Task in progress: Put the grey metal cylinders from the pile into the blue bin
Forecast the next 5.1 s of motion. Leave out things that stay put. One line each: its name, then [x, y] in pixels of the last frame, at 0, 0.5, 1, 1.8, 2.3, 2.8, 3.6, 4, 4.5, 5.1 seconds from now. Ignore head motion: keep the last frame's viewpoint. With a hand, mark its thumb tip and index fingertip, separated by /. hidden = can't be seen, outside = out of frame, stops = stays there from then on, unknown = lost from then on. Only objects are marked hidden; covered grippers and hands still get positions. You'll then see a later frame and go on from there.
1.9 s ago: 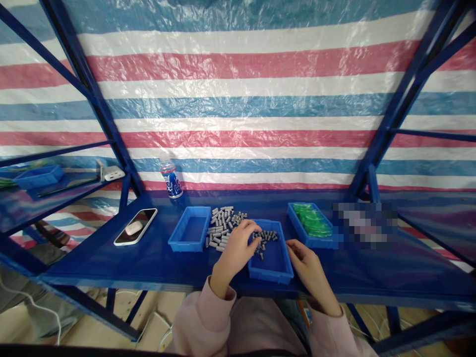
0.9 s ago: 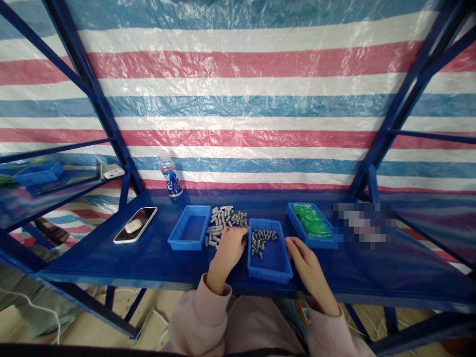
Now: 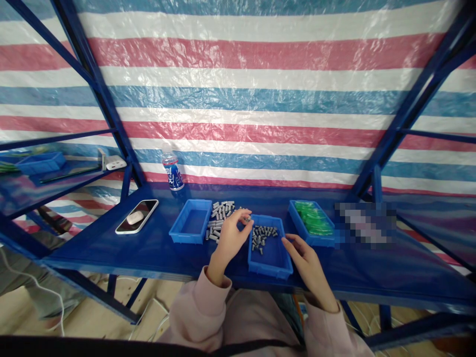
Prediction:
blue plastic bin with metal cylinders: [269, 246] [269, 246] [274, 246] [270, 244] [272, 246] [277, 246] [278, 245] [277, 246] [274, 248] [274, 249]
left hand: [251, 222]/[253, 213] [256, 226]/[260, 219] [243, 227]/[247, 222] [251, 235]/[255, 227] [249, 234]/[251, 234] [248, 234]/[251, 231] [243, 236]/[244, 232] [244, 235]/[246, 235] [255, 228]/[256, 225] [247, 230]/[248, 220]
right hand: [284, 241]/[281, 238] [284, 240]/[280, 236] [289, 240]/[291, 224] [283, 239]/[288, 248] [285, 240]/[293, 253] stops

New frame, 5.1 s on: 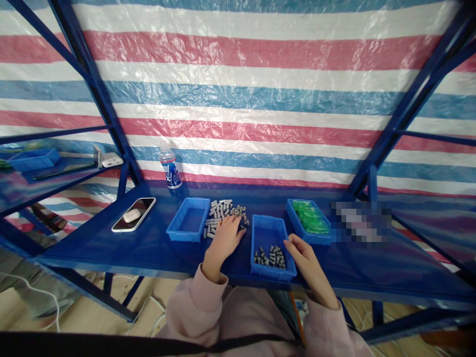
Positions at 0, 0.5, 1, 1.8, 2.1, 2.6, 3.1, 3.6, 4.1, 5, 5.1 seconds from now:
small grey metal cylinder: hidden hidden [250, 220] [266, 230] stops
small grey metal cylinder: hidden hidden hidden hidden hidden [248, 222] [256, 221] [277, 242] stops
left hand: [245, 229]/[246, 218] [243, 231]/[246, 230] [250, 222]/[253, 221] [246, 231]/[251, 224] [245, 231]/[250, 228] [244, 222]/[250, 224] [255, 224]/[258, 213] [244, 227]/[251, 219] [240, 230]/[247, 220] [243, 221]/[246, 215] [247, 217]/[247, 211]

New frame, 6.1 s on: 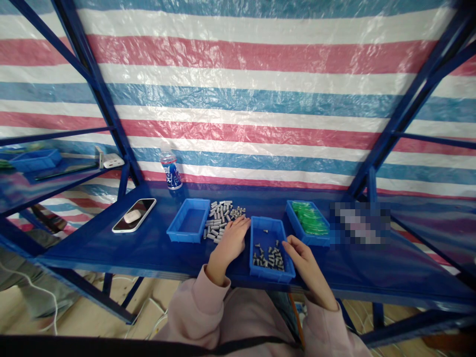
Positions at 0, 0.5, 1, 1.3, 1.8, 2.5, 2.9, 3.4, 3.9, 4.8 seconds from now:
small grey metal cylinder: hidden hidden [247, 216] [259, 229] [258, 227] hidden hidden hidden hidden hidden
small grey metal cylinder: hidden hidden hidden hidden hidden hidden hidden [249, 217] [255, 234] hidden
left hand: [243, 233]/[256, 221] [246, 230]/[251, 233] [249, 220]/[251, 213] [258, 230]/[263, 228] [256, 228]/[262, 228] [244, 219]/[250, 218] [241, 221]/[247, 223] [248, 218]/[251, 218] [258, 216]/[258, 208] [237, 215]/[240, 215]

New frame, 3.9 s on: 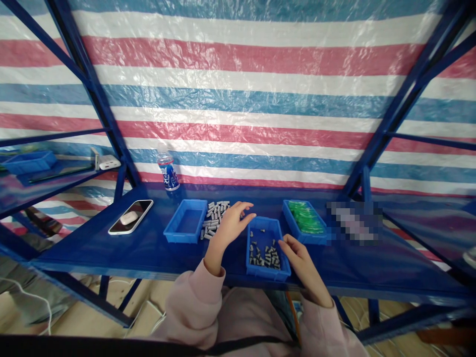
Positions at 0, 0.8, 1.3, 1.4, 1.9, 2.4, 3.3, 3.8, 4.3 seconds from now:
small grey metal cylinder: hidden hidden hidden hidden [248, 206] [258, 218] [256, 229] stops
small grey metal cylinder: hidden hidden hidden hidden hidden hidden hidden [250, 216] [255, 203]
left hand: [255, 215]/[254, 208] [234, 215]/[237, 215] unknown

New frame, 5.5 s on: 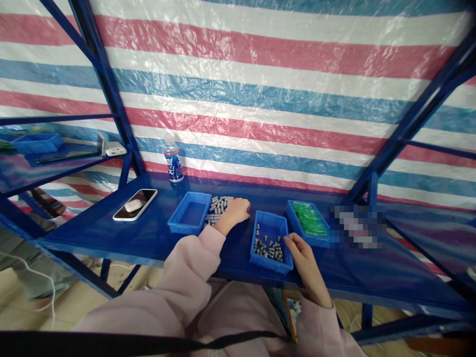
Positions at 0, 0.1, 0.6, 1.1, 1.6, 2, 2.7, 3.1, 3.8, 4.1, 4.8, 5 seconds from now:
small grey metal cylinder: hidden hidden [254, 207] [270, 211] [270, 225] [270, 225] [270, 225] hidden hidden hidden hidden hidden
small grey metal cylinder: hidden hidden hidden hidden hidden hidden [244, 214] [261, 207] hidden hidden hidden hidden
small grey metal cylinder: hidden hidden hidden hidden hidden hidden hidden hidden hidden hidden [247, 215] [254, 207]
left hand: [249, 215]/[248, 214] [249, 217]/[250, 216] [254, 211]/[257, 208] [272, 214]/[270, 212] [259, 203]/[254, 211] [250, 208]/[246, 214] [242, 218]/[246, 215] [262, 209]/[261, 208] [255, 208]/[255, 208] [244, 216]/[245, 214] [247, 217]/[248, 216] [255, 209]/[255, 208]

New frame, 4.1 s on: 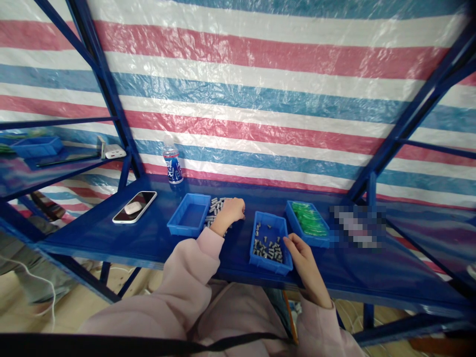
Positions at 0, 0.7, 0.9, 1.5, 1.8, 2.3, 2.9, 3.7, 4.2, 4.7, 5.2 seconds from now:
small grey metal cylinder: hidden [246, 216] [254, 208] hidden hidden hidden hidden hidden hidden hidden hidden
small grey metal cylinder: hidden hidden hidden hidden hidden hidden hidden [245, 212] [264, 215] hidden hidden
left hand: [244, 217]/[244, 215] [246, 218]/[247, 217] [255, 210]/[254, 209] [249, 212]/[255, 213] [247, 217]/[252, 218] [249, 210]/[254, 207] [255, 207]/[259, 204] [242, 213]/[246, 214] [263, 216]/[265, 214] [238, 211]/[239, 210] [237, 220]/[241, 219]

